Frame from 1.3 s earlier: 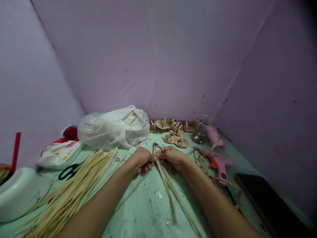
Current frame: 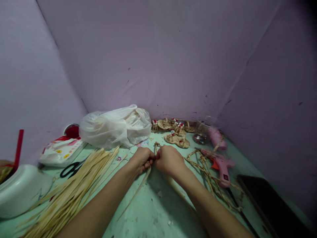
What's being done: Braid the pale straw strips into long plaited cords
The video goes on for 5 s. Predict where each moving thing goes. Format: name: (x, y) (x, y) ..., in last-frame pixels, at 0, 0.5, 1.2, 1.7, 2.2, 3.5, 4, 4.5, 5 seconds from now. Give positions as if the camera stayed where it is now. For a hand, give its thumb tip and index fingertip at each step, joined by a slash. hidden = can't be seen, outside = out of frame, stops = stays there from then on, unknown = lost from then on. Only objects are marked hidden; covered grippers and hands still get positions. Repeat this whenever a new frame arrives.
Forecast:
left hand: (154, 159)/(152, 160) (153, 157)/(148, 159) (153, 162)/(153, 162) (153, 160)/(150, 161) (153, 161)/(151, 161) (151, 162)/(151, 164) (162, 173)/(163, 170) (156, 159)/(157, 163) (156, 163)/(154, 161)
right hand: (155, 162)/(157, 162) (157, 155)/(157, 156) (155, 166)/(153, 166) (154, 168)/(159, 174) (152, 172)/(162, 175) (155, 161)/(156, 163) (157, 162)/(158, 161) unknown

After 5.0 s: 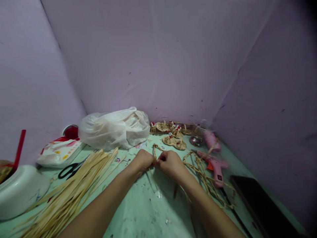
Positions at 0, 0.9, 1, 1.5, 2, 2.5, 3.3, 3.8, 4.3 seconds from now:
single pale straw strip: hidden hidden hidden hidden (101, 177) (130, 186) (131, 188) (128, 194) (128, 195)
left hand: (155, 164)/(153, 162) (153, 162)/(150, 163) (153, 163)/(151, 164) (136, 154)/(135, 156) (122, 160)/(123, 161) (147, 168)/(148, 169) (153, 166)/(151, 164) (152, 158)/(152, 165) (152, 165)/(152, 167)

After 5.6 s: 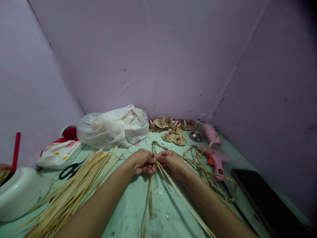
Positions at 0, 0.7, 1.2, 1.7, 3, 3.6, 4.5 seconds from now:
single pale straw strip: (182, 198) (191, 195) hidden hidden hidden hidden hidden
left hand: (156, 163)/(156, 160) (154, 162)/(152, 162) (154, 162)/(152, 162) (152, 162)/(150, 162) (160, 178)/(158, 172) (156, 165)/(156, 167) (156, 167)/(152, 169)
right hand: (155, 158)/(156, 160) (155, 159)/(157, 161) (158, 164)/(157, 166) (154, 168)/(155, 170) (157, 166)/(157, 163) (157, 166)/(156, 164) (159, 176)/(158, 180)

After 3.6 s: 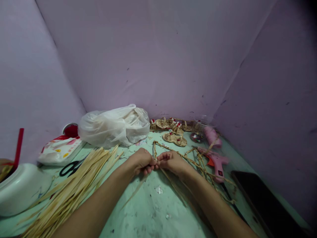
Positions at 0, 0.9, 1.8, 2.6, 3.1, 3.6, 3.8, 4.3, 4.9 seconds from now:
right hand: (158, 166)/(157, 164) (159, 176)/(158, 180) (156, 164)/(154, 167) (160, 169)/(160, 169) (158, 165)/(160, 167) (156, 168)/(158, 169) (159, 169)/(158, 169) (158, 175)/(157, 175) (157, 165)/(156, 169)

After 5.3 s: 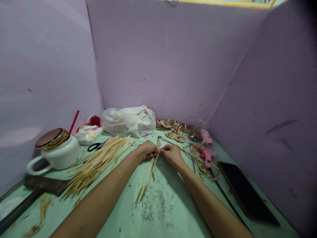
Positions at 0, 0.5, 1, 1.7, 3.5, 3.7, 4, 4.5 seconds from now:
left hand: (159, 153)/(157, 155) (160, 159)/(160, 158) (159, 151)/(158, 153) (161, 155)/(161, 156) (161, 162)/(160, 160) (164, 166)/(165, 162) (159, 150)/(159, 153) (162, 156)/(159, 158)
right hand: (161, 151)/(161, 153) (162, 154)/(163, 155) (163, 153)/(163, 155) (163, 154)/(162, 156) (161, 156)/(163, 157) (163, 156)/(163, 156) (163, 155)/(164, 156) (161, 158)/(160, 159)

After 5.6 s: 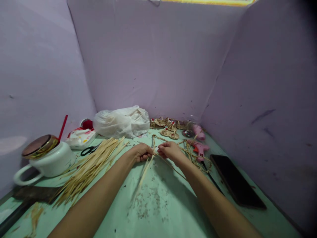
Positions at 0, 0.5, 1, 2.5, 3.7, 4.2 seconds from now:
right hand: (158, 148)/(157, 151) (155, 156)/(155, 158) (158, 156)/(157, 156) stops

